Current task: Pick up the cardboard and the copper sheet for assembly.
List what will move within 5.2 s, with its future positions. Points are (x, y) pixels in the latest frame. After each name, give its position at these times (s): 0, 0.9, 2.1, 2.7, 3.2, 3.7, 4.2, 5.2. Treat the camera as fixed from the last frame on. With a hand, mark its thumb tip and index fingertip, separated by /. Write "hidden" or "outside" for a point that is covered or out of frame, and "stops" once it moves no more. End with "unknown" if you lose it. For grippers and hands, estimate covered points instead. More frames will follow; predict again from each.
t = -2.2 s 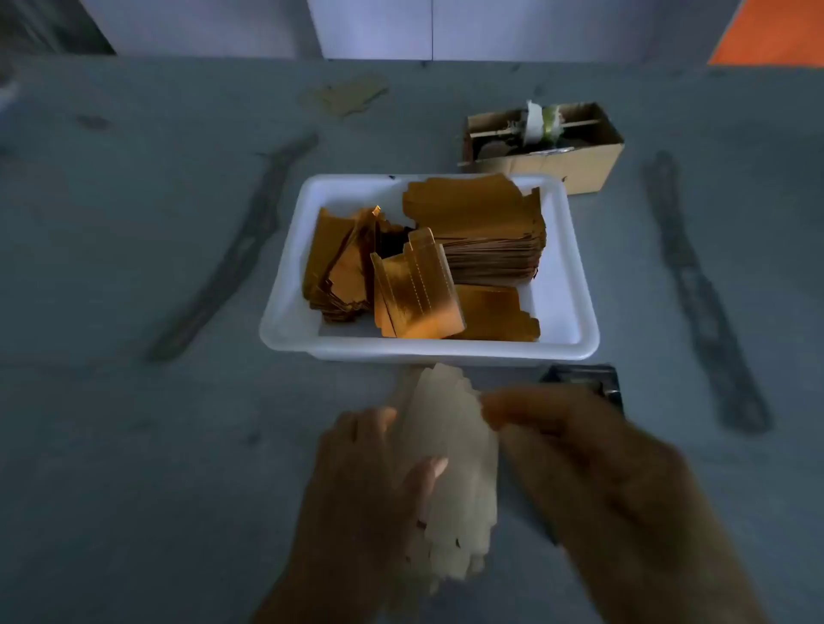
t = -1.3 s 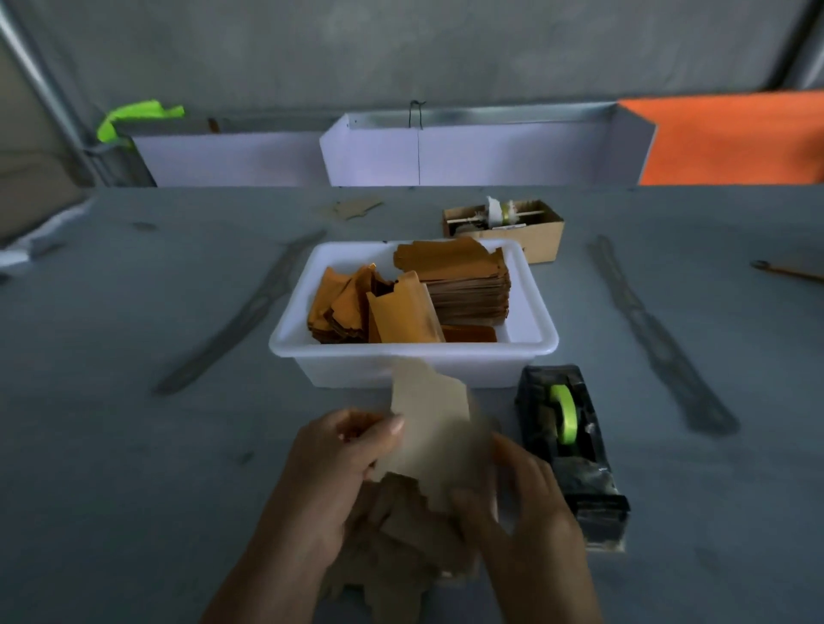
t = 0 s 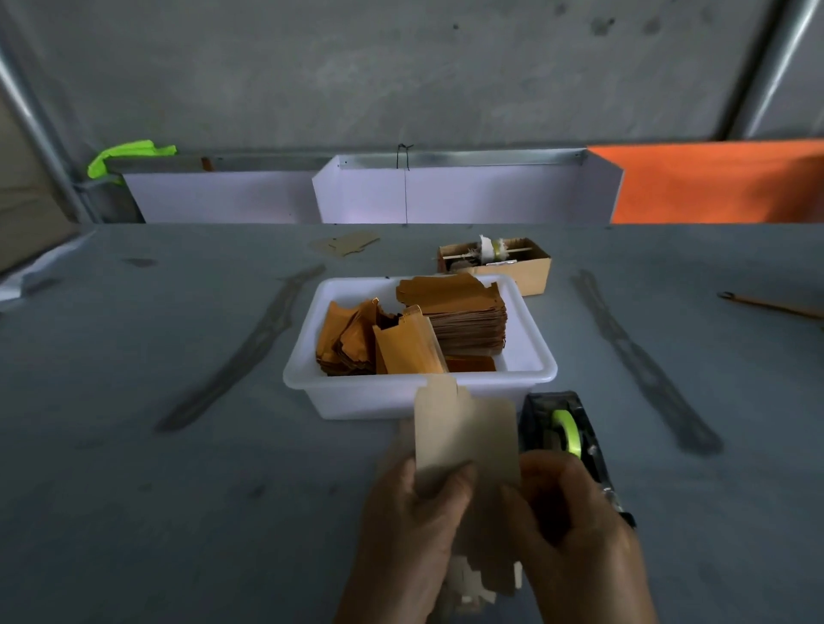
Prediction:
copper-faced cardboard box blank: (467, 476) (486, 484) (536, 476) (528, 522) (507, 563) (559, 550) (578, 532) (604, 525)
left hand: (473, 465)/(467, 469) (477, 451)/(486, 497) (554, 508)/(541, 467) unknown
right hand: (488, 502)/(505, 483) (483, 499)/(493, 462) (500, 464)/(496, 450) (510, 499)/(492, 485) (541, 509)/(532, 498) (600, 503)/(598, 514) (590, 495)/(588, 507) (598, 536)/(593, 543)

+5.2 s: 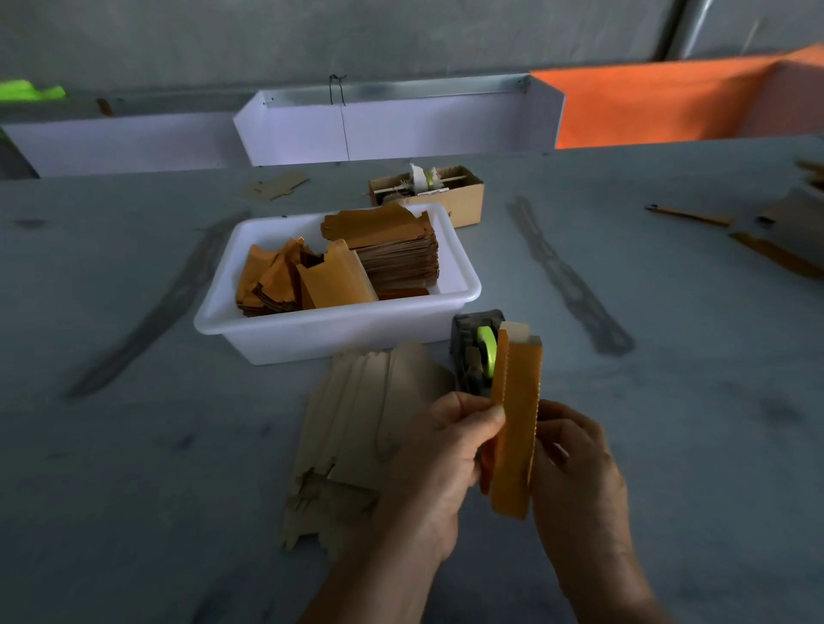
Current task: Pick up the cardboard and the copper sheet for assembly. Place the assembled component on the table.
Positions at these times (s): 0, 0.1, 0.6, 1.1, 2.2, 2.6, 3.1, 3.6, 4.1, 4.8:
copper-faced cardboard box blank: (515, 422) (517, 424) (519, 427) (504, 458) (519, 414) (514, 434) (612, 370) (594, 382) stops
copper-faced cardboard box blank: hidden hidden hidden hidden hidden hidden (424, 414) (409, 394) (434, 411) (434, 438)
left hand: (502, 409)/(506, 423) (507, 407)/(509, 422) (507, 413)/(509, 420) (516, 438)/(526, 439) (505, 425)/(522, 441) (508, 430)/(515, 436) (417, 372)/(385, 370) (387, 388)/(365, 412) (401, 444)/(401, 449) (442, 433)/(443, 424)
right hand: (514, 434)/(508, 440) (511, 435)/(508, 442) (576, 425)/(570, 430) (524, 439)/(505, 431) (503, 426)/(536, 404) (499, 453)/(500, 448) (609, 351)/(606, 338) (616, 359)/(628, 344) (455, 450)/(448, 435) (449, 471)/(488, 436)

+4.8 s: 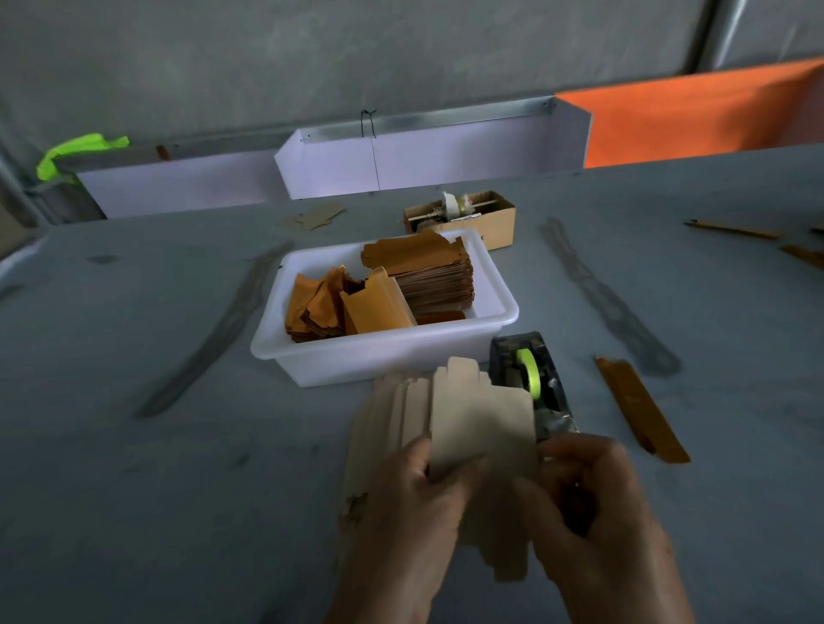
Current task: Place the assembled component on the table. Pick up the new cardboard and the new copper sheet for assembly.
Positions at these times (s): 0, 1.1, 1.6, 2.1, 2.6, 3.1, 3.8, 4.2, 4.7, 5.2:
copper-faced cardboard box blank: (482, 461) (518, 504) (524, 474) (529, 494) (511, 458) (539, 445) (550, 437) (568, 445) (565, 449) (569, 476)
left hand: (489, 455)/(490, 447) (526, 477)/(542, 448) (508, 524)/(488, 499) (534, 524)/(513, 459) (498, 455)/(498, 463) (528, 441)/(534, 443) (538, 432)/(539, 443) (545, 426)/(544, 428) (552, 444)/(551, 443) (561, 451)/(571, 457)
right hand: (498, 493)/(537, 458) (506, 481)/(489, 455) (491, 472)/(487, 454) (507, 478)/(503, 500) (573, 419)/(566, 424) (545, 423)/(540, 432) (563, 449)/(564, 468) (554, 456)/(559, 465) (620, 458)/(617, 457) (563, 454)/(582, 421)

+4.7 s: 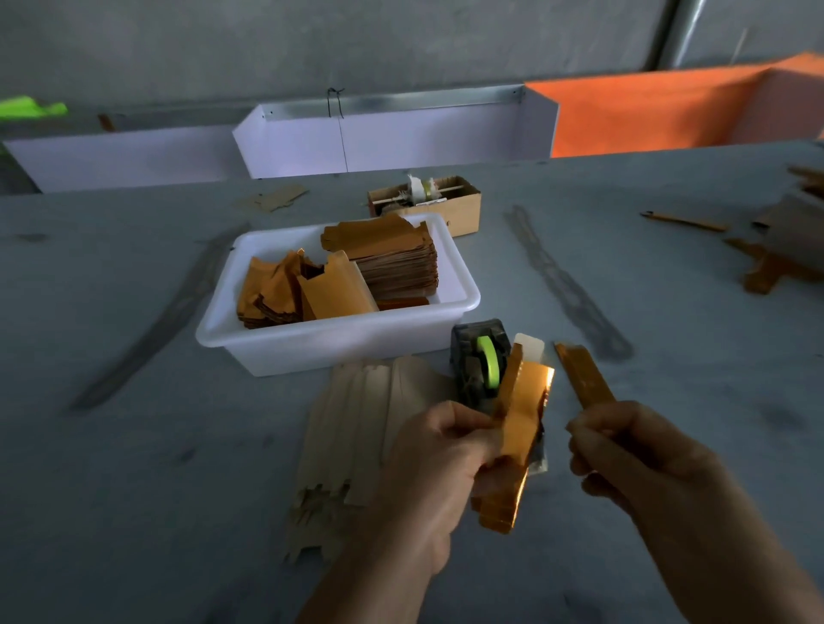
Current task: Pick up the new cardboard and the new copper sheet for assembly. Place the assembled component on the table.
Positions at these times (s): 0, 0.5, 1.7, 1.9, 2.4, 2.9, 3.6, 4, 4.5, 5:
copper-faced cardboard box blank: (516, 435) (516, 466) (543, 436) (605, 387) (587, 398) stops
copper-faced cardboard box blank: hidden hidden hidden (435, 408) (413, 419) (413, 394) (436, 438) (444, 435) (479, 483) (490, 459)
left hand: (508, 429)/(506, 429) (515, 436)/(525, 442) (510, 423)/(492, 408) (443, 403)/(409, 397) (393, 405)/(384, 410) (377, 399)/(391, 412) (446, 431)/(435, 418) (462, 431)/(476, 442) (481, 463)/(484, 447) (492, 513)/(483, 456)
right hand: (571, 441)/(568, 441) (517, 440)/(535, 406) (539, 431)/(533, 433) (599, 371)/(592, 358) (602, 376)/(615, 356) (540, 410)/(534, 386) (461, 457)/(457, 459) (436, 458)/(444, 439) (466, 449)/(455, 440) (464, 446)/(457, 432)

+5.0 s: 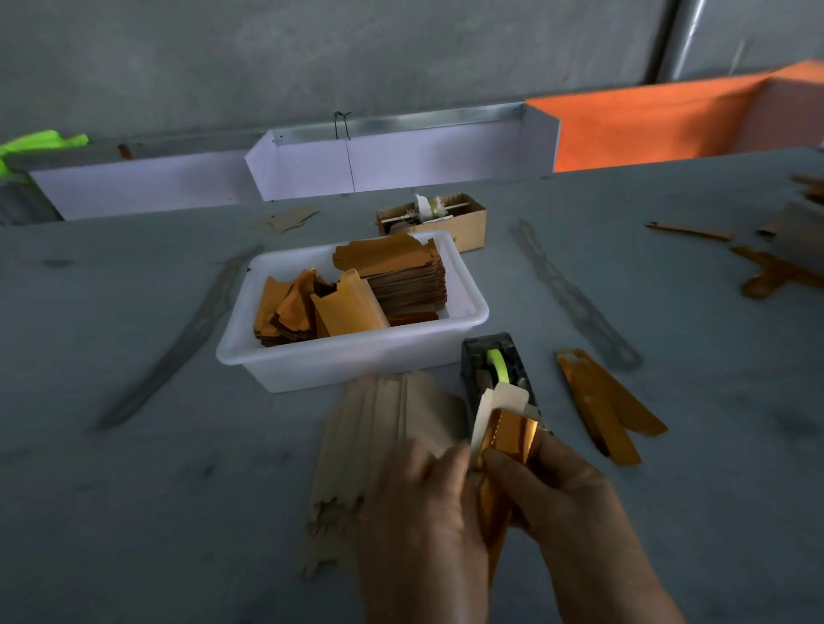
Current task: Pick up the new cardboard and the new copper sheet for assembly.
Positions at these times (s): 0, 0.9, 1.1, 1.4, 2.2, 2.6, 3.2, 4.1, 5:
copper-faced cardboard box blank: (503, 470) (484, 480) (483, 472) (506, 442) (504, 434) (528, 444) (529, 440) (529, 459) (554, 416)
left hand: (507, 523)/(497, 466) (470, 468)/(478, 481) (468, 464)/(475, 477) (495, 438)/(507, 448) (495, 431)/(503, 438) (509, 431)/(513, 441) (515, 429)/(516, 436) (530, 448)/(545, 452) (512, 450)/(536, 464)
right hand: (478, 457)/(471, 443) (548, 396)/(539, 412) (532, 411)/(531, 431) (513, 421)/(511, 430) (523, 439)/(531, 460) (515, 452)/(518, 455) (581, 441)/(579, 444) (530, 455)/(551, 415) (516, 434)/(548, 408)

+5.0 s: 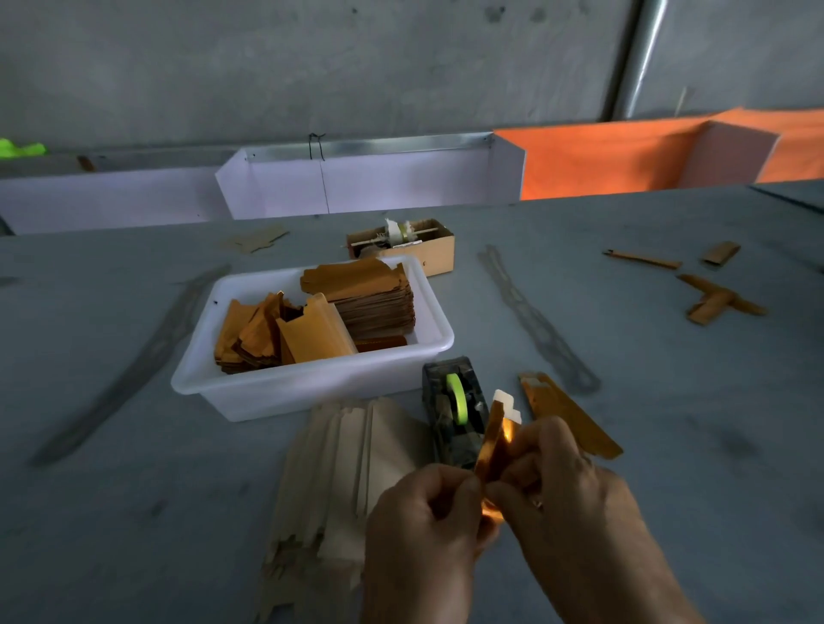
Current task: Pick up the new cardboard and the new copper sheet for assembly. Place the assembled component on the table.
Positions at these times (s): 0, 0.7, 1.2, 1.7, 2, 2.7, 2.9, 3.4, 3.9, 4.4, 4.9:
copper-faced cardboard box blank: (498, 457) (554, 448) (564, 420) (566, 431) stops
copper-faced cardboard box blank: hidden hidden (396, 459) (358, 481) (357, 472) (427, 460) (425, 471) (418, 470) (431, 486) (464, 498) (469, 476)
left hand: (473, 479)/(495, 495) (481, 498)/(485, 506) (439, 536)/(410, 476) (339, 473)/(320, 442) (331, 450)/(332, 451) (440, 460)/(424, 430) (440, 466)/(429, 449) (449, 468)/(434, 453) (452, 468)/(451, 474) (449, 484)/(446, 480) (418, 522)/(400, 534)
right hand: (475, 464)/(506, 438) (551, 440)/(548, 410) (576, 447)/(565, 430) (554, 484)/(545, 465) (566, 468)/(554, 449) (447, 478)/(448, 464) (443, 496)/(441, 485) (406, 506)/(432, 483) (436, 504)/(462, 472) (456, 483)/(445, 476) (436, 476)/(430, 479)

